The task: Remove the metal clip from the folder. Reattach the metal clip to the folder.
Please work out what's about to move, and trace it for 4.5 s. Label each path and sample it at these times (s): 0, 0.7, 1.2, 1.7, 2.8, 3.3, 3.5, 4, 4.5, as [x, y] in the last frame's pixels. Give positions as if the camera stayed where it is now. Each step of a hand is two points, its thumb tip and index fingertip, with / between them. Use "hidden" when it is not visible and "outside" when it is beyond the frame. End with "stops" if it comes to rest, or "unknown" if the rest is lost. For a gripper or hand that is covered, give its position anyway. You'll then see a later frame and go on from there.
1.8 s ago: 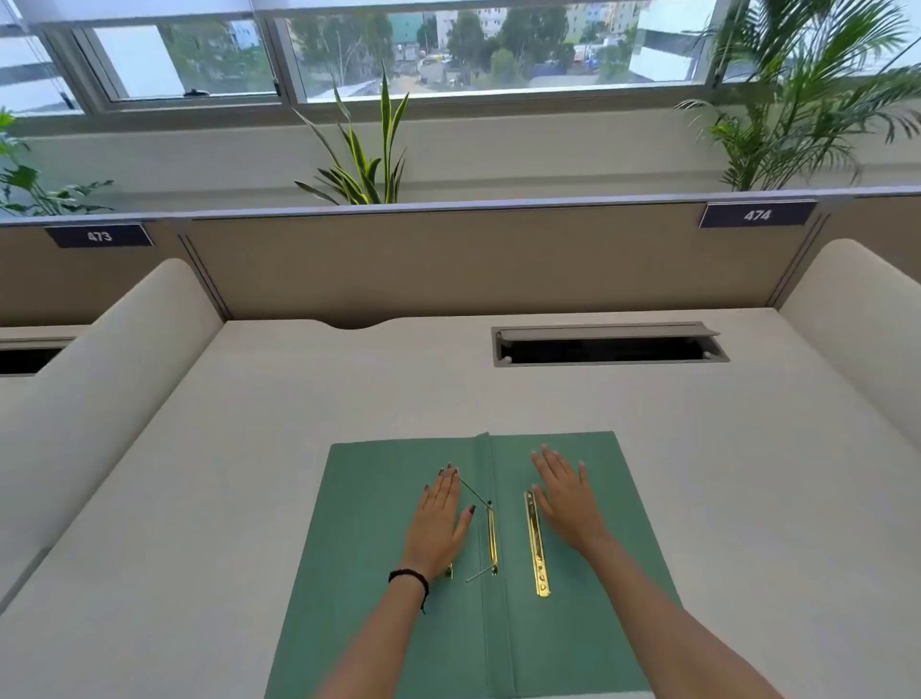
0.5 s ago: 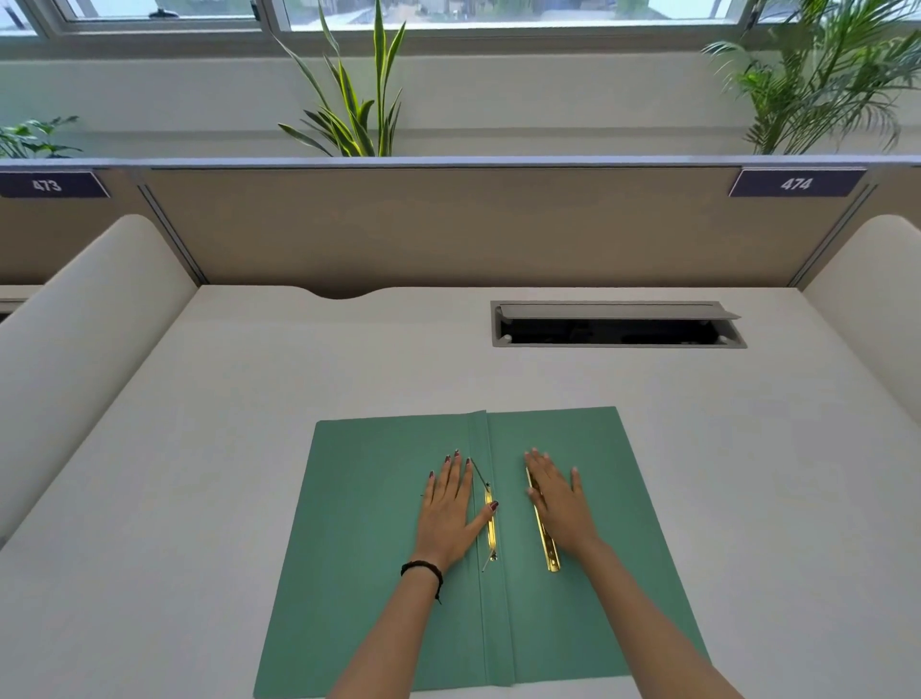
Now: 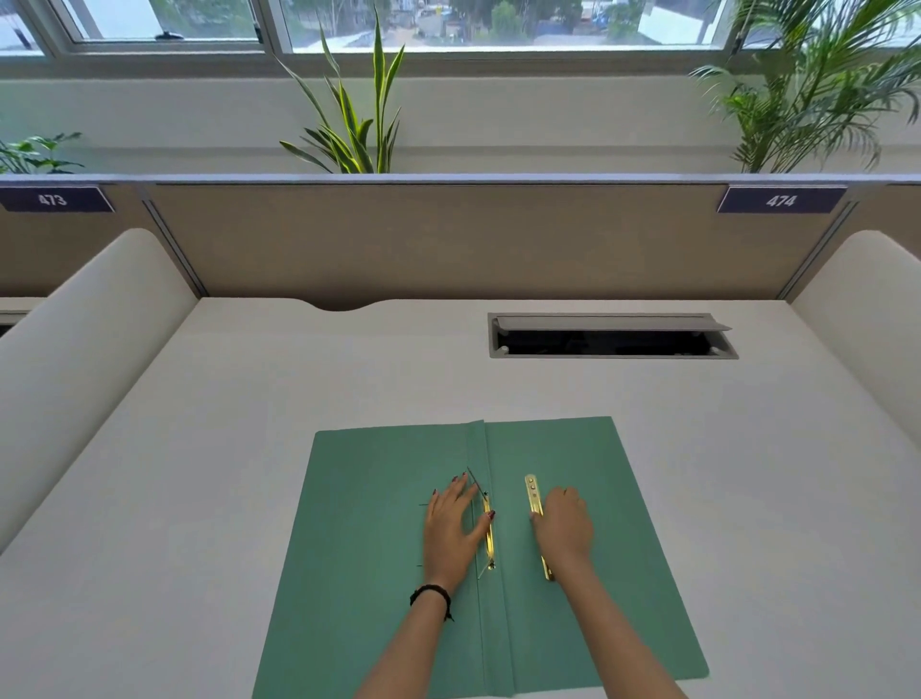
gold metal clip bar: [540, 526] [534, 504] [489, 490] [481, 492] [480, 496] [477, 501] [478, 502] [478, 511] [482, 512]
left hand: [497, 506]/[479, 479] [482, 498]/[486, 494] [482, 489]/[485, 489] [479, 492]/[488, 489] [481, 494]/[488, 490] [480, 495]/[487, 487] [481, 495]/[486, 486] [439, 501]/[448, 494] [484, 571]/[490, 561]
right hand: [533, 510]/[550, 501] [550, 509]/[541, 502] [486, 473]/[487, 467] [478, 474]/[479, 469] [479, 478]/[481, 471] [475, 481]/[477, 474] [476, 483]/[476, 476] [474, 498]/[475, 491] [477, 499]/[478, 494]

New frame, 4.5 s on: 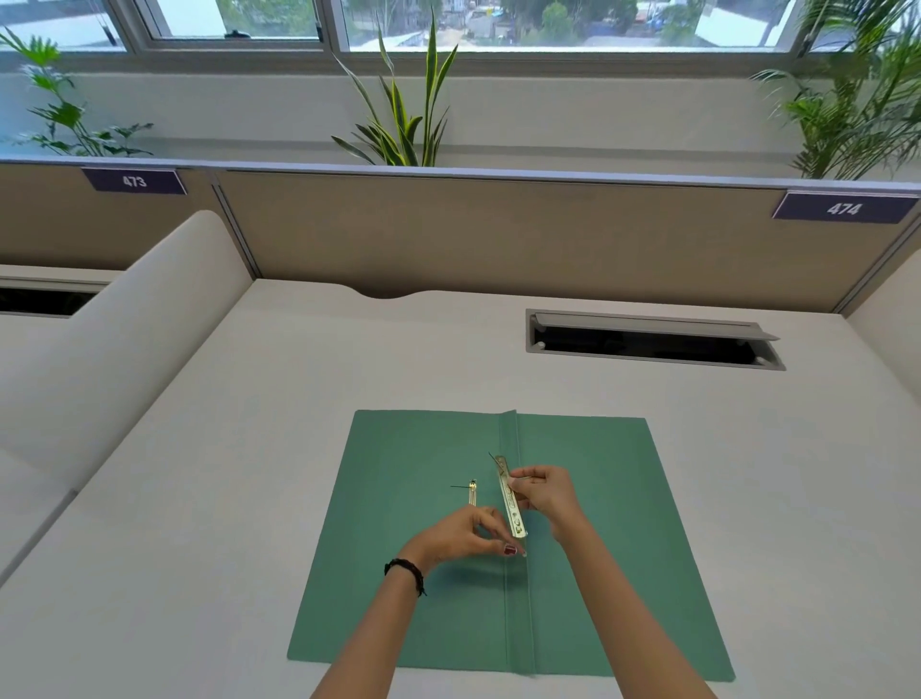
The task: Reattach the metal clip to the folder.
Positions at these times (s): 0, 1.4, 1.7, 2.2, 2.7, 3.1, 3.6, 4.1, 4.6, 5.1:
gold metal clip bar: [511, 499] [504, 502] [509, 513] [517, 517] stops
left hand: [512, 552]/[518, 544] [511, 541]/[521, 526] [483, 498]/[495, 508] [523, 507]/[502, 509] [529, 506]/[500, 503] stops
right hand: [508, 485]/[510, 479] [509, 490]/[512, 481] [515, 503]/[518, 491] [525, 496]/[522, 484] [514, 478]/[511, 468] [527, 473]/[525, 472] [526, 478]/[528, 478] [513, 471]/[516, 473] [516, 471]/[519, 470] [521, 459]/[518, 457]

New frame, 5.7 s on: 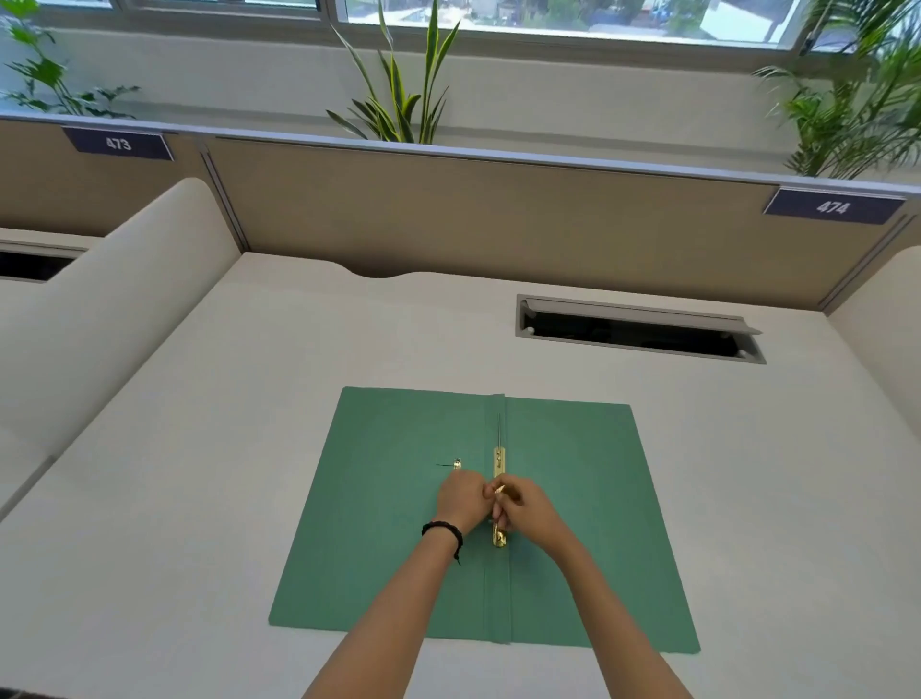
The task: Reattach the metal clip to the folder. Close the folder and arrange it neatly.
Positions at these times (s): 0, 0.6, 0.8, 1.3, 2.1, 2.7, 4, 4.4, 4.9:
green paper folder: [486, 513] [486, 513] [486, 513] [486, 513] [486, 513] [486, 513] [485, 521] [514, 514] [591, 515]
left hand: [488, 493]/[481, 508] [504, 509]/[480, 524] [511, 512]/[485, 525] [506, 529]/[489, 521] [508, 523]/[491, 517] [509, 521]/[490, 516] [306, 475]/[307, 486] [385, 410]/[409, 413] [508, 501]/[518, 497]
right hand: [506, 495]/[487, 501] [498, 534]/[493, 532] [502, 540]/[499, 536] [505, 551]/[499, 548] [518, 546]/[516, 548] [501, 566]/[510, 570] [509, 532]/[519, 546] [554, 480]/[546, 486] [646, 417]/[605, 430]

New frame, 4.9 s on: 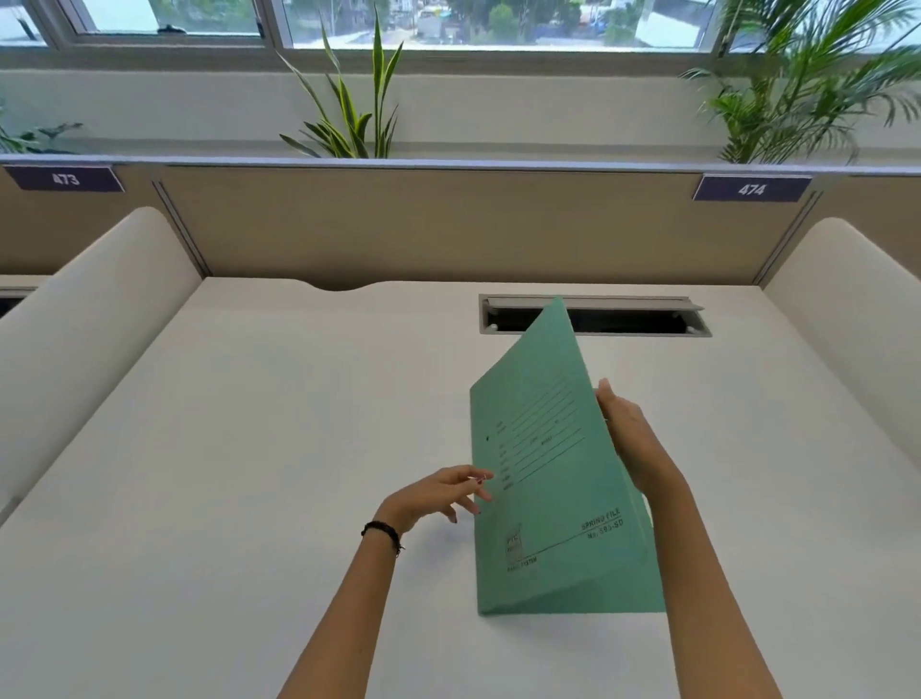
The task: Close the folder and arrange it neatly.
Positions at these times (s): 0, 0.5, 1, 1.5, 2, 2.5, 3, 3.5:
green paper folder: [558, 483] [544, 481] [502, 498] [502, 500] [514, 471] [495, 419] [428, 370] [421, 341]
left hand: [481, 480]/[491, 477] [443, 478]/[444, 471] [424, 487]/[414, 473] [423, 520]/[411, 527] [437, 508]/[440, 462] [396, 457]/[402, 432] [349, 417]/[350, 401] [348, 380]/[357, 369]
right hand: [595, 384]/[561, 402] [605, 422]/[588, 413] [588, 487]/[580, 488] [592, 511]/[589, 484] [597, 504]/[593, 478] [568, 449]/[599, 429] [496, 414]/[494, 418] [491, 398]/[484, 391]

